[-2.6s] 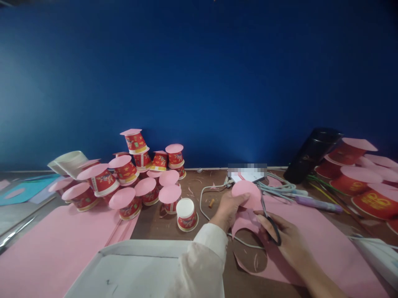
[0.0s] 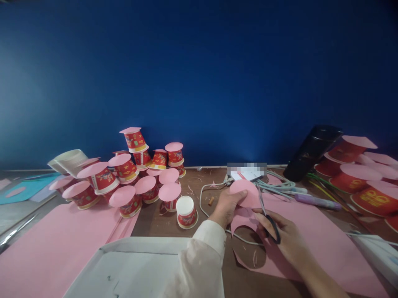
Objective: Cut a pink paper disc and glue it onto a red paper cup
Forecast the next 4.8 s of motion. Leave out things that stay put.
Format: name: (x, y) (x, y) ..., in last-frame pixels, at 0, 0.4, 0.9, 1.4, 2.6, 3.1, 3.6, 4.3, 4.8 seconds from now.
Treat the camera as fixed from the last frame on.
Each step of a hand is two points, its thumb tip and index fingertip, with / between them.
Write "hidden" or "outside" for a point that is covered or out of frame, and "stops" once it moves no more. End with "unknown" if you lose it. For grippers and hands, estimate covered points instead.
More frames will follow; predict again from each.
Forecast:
pink paper disc: (246, 194) (247, 194) (246, 194) (246, 193) (243, 191) (246, 191) (249, 195) (241, 189) (239, 189)
black-handled scissors: (267, 217) (266, 216) (266, 215) (267, 216) (265, 218) (269, 215) (269, 216) (272, 211) (278, 202)
left hand: (250, 190)/(245, 188) (252, 191)/(246, 189) (252, 192)/(246, 188) (253, 192)/(247, 188) (250, 191)/(245, 187) (252, 191)/(247, 188) (256, 197)/(250, 193) (249, 191)/(243, 189) (244, 193)/(239, 190)
right hand: (256, 214)/(254, 217) (257, 216)/(253, 214) (257, 216)/(253, 214) (257, 216)/(252, 213) (256, 215)/(251, 214) (259, 213)/(259, 221) (257, 214)/(260, 226) (262, 212)/(269, 210) (274, 208)/(273, 199)

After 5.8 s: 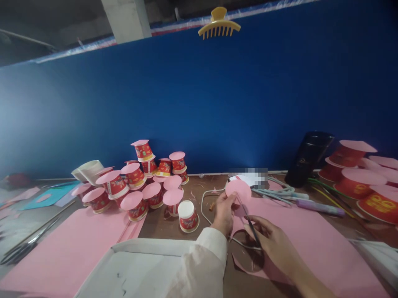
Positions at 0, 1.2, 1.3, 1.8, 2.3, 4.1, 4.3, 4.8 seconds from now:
pink paper disc: (239, 192) (241, 192) (241, 192) (240, 192) (241, 192) (238, 173) (243, 179) (272, 261)
black-handled scissors: (249, 220) (247, 218) (247, 218) (247, 219) hidden (305, 229) stops
purple and white glue stick: (323, 208) (323, 208) (323, 208) (323, 208) (323, 208) (323, 208) (323, 208) (321, 198)
purple glue stick cap: (303, 203) (303, 203) (303, 203) (303, 203) (303, 203) (303, 203) (303, 203) (303, 191)
left hand: (239, 191)/(235, 192) (241, 191)/(240, 193) (240, 191)/(239, 193) (240, 190)/(239, 193) (241, 190)/(239, 194) (237, 179)/(233, 183) (240, 184)/(236, 188) (264, 272)/(262, 252)

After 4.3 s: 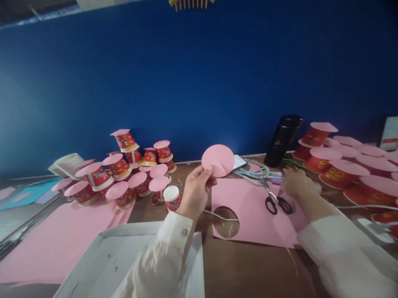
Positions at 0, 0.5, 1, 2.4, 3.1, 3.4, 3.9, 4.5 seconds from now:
pink paper disc: (218, 161) (246, 227) (243, 232) stops
purple and white glue stick: (283, 180) (288, 174) (272, 230) hidden (268, 229) (268, 227) (269, 231) (268, 236)
purple glue stick cap: (276, 180) (275, 169) (245, 217) (218, 198) (198, 200) stops
left hand: (215, 165)/(213, 169) (239, 236)/(238, 221) (233, 225)/(234, 205) (217, 202)/(215, 192) (237, 227)/(242, 217) (237, 225)/(241, 215) (247, 246)/(243, 232) (243, 235)/(239, 236)
right hand: (282, 178)/(283, 173) (286, 173)/(287, 171) (266, 227)/(267, 217) unknown

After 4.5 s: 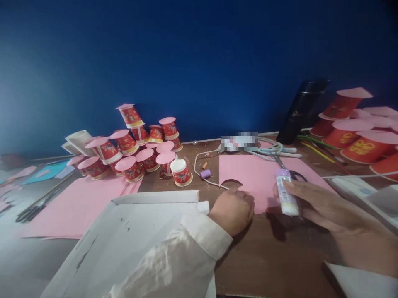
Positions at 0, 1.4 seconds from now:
purple and white glue stick: (287, 193) (281, 186)
left hand: (252, 205)/(248, 207) (252, 191)/(250, 200)
right hand: (282, 185)/(280, 196) (276, 177)/(274, 183)

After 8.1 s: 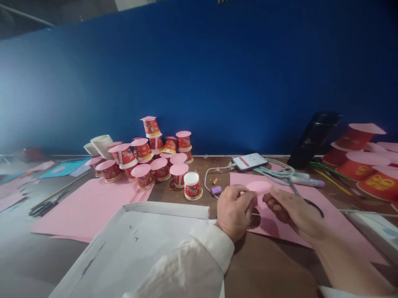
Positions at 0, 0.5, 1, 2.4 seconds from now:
left hand: (252, 197)/(257, 194) (240, 187)/(236, 181) (249, 187)/(245, 200) (259, 196)/(250, 201)
right hand: (269, 186)/(267, 202) (262, 192)/(275, 207) (260, 193)/(274, 208) unknown

